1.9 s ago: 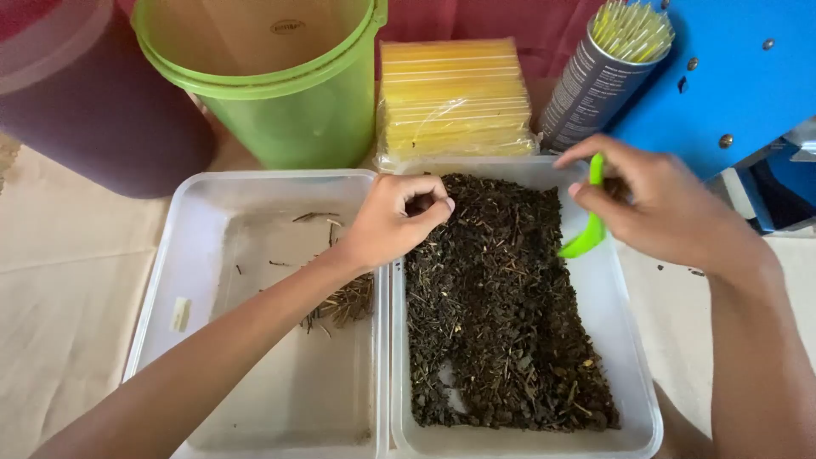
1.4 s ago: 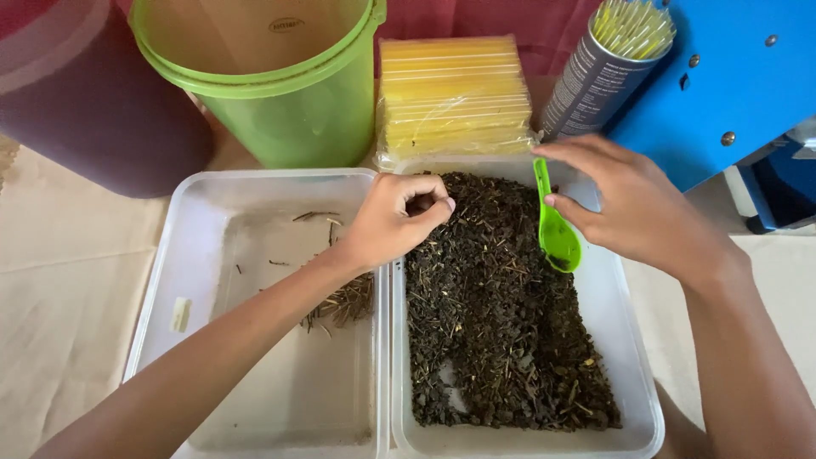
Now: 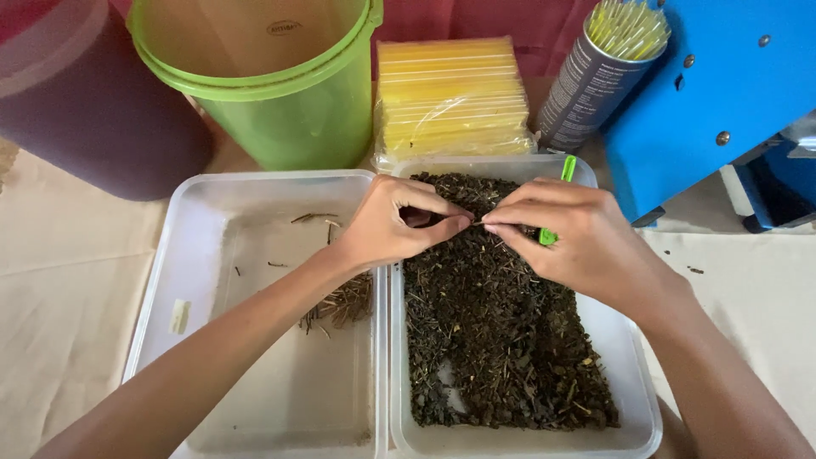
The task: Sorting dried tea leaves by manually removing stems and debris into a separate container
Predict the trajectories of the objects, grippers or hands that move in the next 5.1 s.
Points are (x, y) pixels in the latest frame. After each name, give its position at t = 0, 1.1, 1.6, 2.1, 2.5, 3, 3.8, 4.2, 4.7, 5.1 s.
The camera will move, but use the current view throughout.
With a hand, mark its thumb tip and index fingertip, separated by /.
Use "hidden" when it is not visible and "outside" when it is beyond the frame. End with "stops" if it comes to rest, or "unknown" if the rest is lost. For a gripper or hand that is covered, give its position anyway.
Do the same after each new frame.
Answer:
small bunch of brown tea stems: (469, 221) (454, 195) (451, 193) (465, 206) (449, 189) (448, 192) (449, 195) stops
left hand: (467, 221)/(475, 219) (458, 205)/(459, 194) (452, 202)/(457, 196) (458, 213)/(464, 201) (441, 192)/(457, 184) (442, 192)/(453, 193) (444, 195)/(455, 195) stops
right hand: (490, 232)/(481, 224) (496, 233)/(489, 225) (519, 221)/(509, 212) (485, 225)/(466, 183) (487, 208)/(481, 200) (510, 211)/(503, 205) (495, 294)/(499, 301) (511, 285)/(508, 289) (496, 263)/(485, 255) (492, 275)/(476, 263)

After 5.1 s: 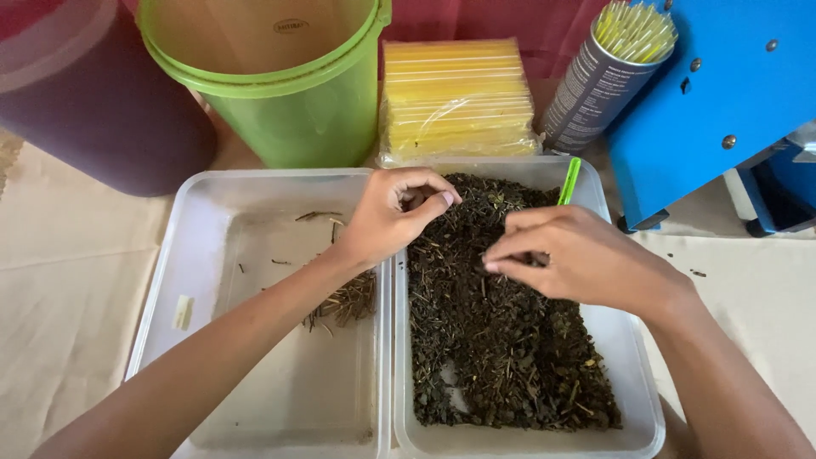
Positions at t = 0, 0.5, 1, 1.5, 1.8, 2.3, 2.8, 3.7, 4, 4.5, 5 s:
small bunch of brown tea stems: (455, 198) (456, 197) (476, 214) (463, 185) (463, 184) (464, 186) (466, 184) (478, 209) (476, 208) (475, 209) (391, 224)
left hand: (453, 199)/(464, 199) (455, 197)/(464, 201) (471, 221)/(479, 204) (461, 192)/(466, 189) (461, 193)/(466, 189) (462, 194)/(465, 196) (462, 193)/(466, 191) (470, 220)/(476, 205) (472, 218)/(475, 212) (472, 216)/(473, 211) (389, 235)/(393, 229)
right hand: (497, 274)/(481, 263) (497, 287)/(493, 293) (490, 223)/(484, 212) (479, 311)/(469, 270) (502, 231)/(493, 219) (512, 273)/(500, 236) (493, 262)/(481, 231) (490, 218)/(484, 208) (485, 220)/(484, 209) (486, 216)/(481, 202) (409, 228)/(404, 221)

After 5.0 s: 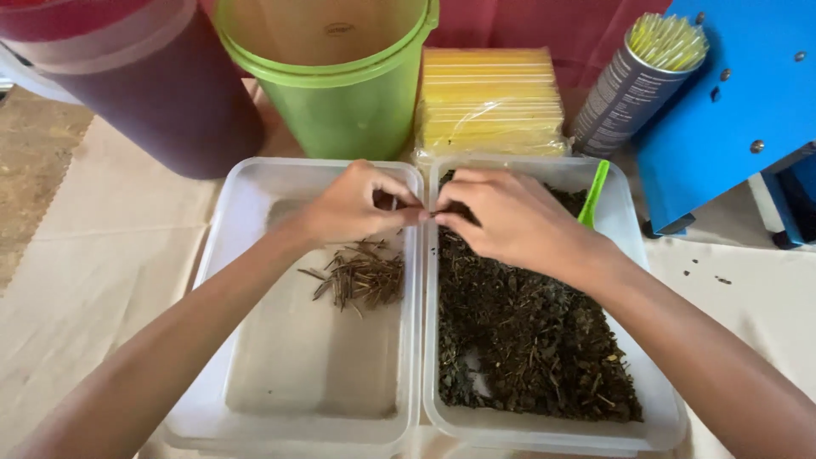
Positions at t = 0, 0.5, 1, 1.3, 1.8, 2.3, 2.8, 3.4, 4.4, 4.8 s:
green plastic spoon: (589, 209) (589, 209) (590, 225) (587, 223) (588, 204) (579, 219) (552, 225) (573, 201) (588, 165) (583, 163)
small bunch of brown tea stems: (428, 212) (392, 218) (473, 231) (499, 207) (502, 195) (501, 200) (499, 200) (492, 181) (500, 213) (501, 214)
left hand: (427, 220)/(430, 216) (388, 221)/(399, 214) (468, 232)/(474, 225) (496, 208)/(499, 207) (498, 201)/(506, 197) (498, 205)/(500, 207) (495, 202)/(498, 208) (488, 191)/(486, 190) (501, 215)/(498, 215) (501, 217)/(498, 218)
right hand: (445, 216)/(439, 211) (405, 238)/(405, 224) (577, 189)/(612, 217) (565, 204)/(598, 221) (577, 202)/(582, 180) (558, 203)/(572, 217) (537, 218)/(523, 226) (581, 177)/(572, 184) (600, 148)/(594, 151) (599, 153)/(592, 154)

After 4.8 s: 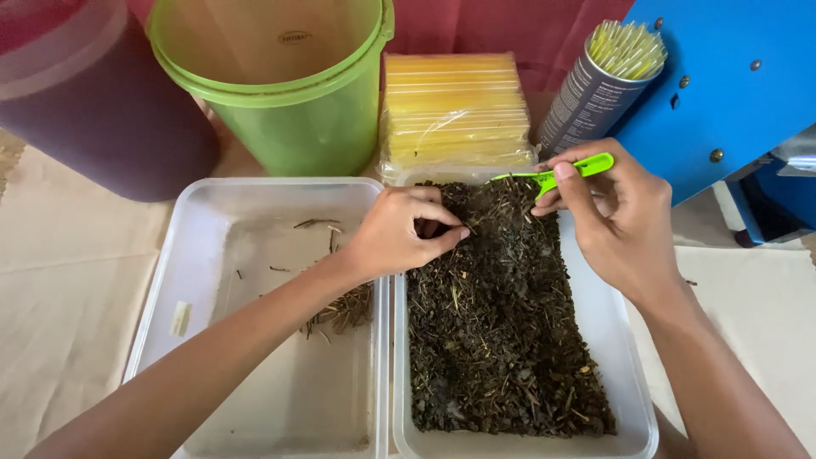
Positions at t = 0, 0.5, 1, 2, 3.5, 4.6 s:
green plastic spoon: (542, 180) (552, 187) (559, 278) (527, 205) (556, 219) (554, 212)
left hand: (467, 232)/(464, 232) (452, 221)/(450, 232) (451, 221)/(447, 237) (456, 231)/(452, 237) (454, 226)/(446, 239) (455, 233)/(456, 240)
right hand: (559, 168)/(553, 168) (560, 180)/(550, 170) (538, 259)/(556, 257) (549, 177)/(563, 164) (557, 203)/(548, 197) (579, 181)/(590, 168)

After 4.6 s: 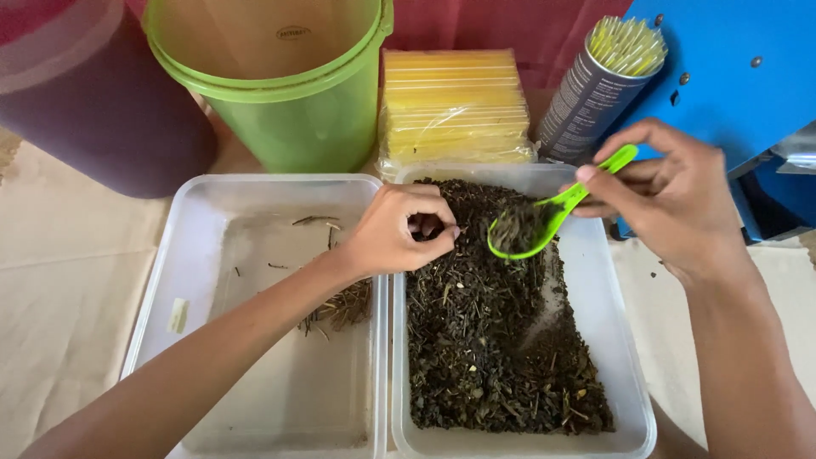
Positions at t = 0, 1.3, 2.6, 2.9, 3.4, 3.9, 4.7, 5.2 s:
green plastic spoon: (556, 209) (561, 236) (555, 258) stops
small bunch of brown tea stems: (458, 229) (452, 224) (463, 222) (463, 222) (478, 231) (456, 215) (451, 209) (451, 208)
left hand: (456, 230)/(457, 237) (451, 225)/(449, 233) (466, 226)/(464, 224) (464, 226)/(467, 219) (473, 238)/(480, 231) (453, 224)/(453, 226) (447, 204)/(447, 207) (448, 213)/(448, 216)
right hand: (581, 178)/(592, 164) (563, 202)/(562, 173) (504, 224)/(498, 217) (506, 221)/(503, 213) (480, 245)/(482, 228) (492, 238)/(486, 223) (473, 266)/(470, 249) (523, 209)/(507, 197)

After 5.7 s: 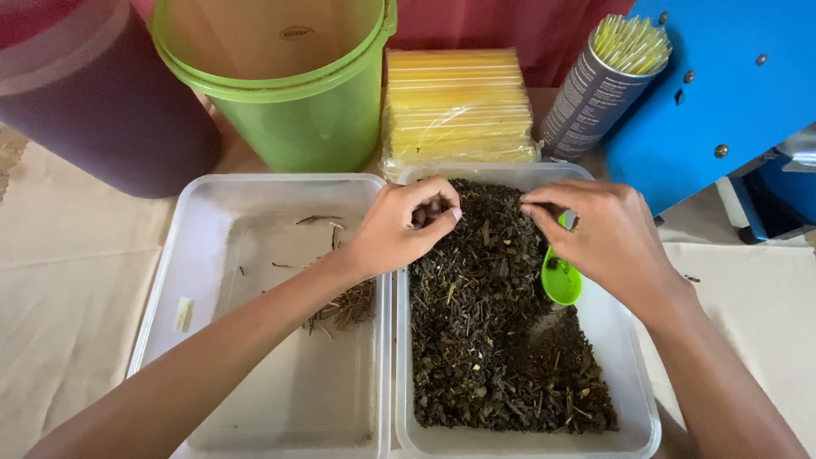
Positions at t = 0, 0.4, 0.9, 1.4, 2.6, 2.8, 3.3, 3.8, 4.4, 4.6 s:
green plastic spoon: (558, 259) (558, 259) (558, 259) (558, 259) (558, 259) (558, 259) (558, 259) (548, 252) (555, 202) (558, 206)
small bunch of brown tea stems: (458, 210) (458, 213) (465, 216) (479, 234) (485, 228) (468, 220) (463, 213) (454, 198) (453, 183) (457, 199)
left hand: (455, 215)/(458, 215) (453, 220)/(462, 220) (458, 222)/(466, 221) (473, 238)/(476, 234) (474, 231)/(478, 223) (469, 222)/(475, 213) (460, 213)/(471, 209) (451, 198)/(461, 191) (452, 186)/(458, 179) (457, 199)/(462, 194)
right hand: (530, 201)/(521, 199) (544, 227)/(522, 218) (521, 234)/(514, 232) (507, 228)/(489, 216) (505, 237)/(492, 231) (510, 225)/(498, 202) (549, 241)/(548, 192) (539, 235)/(534, 188) (564, 188)/(568, 188) (568, 188)/(576, 191)

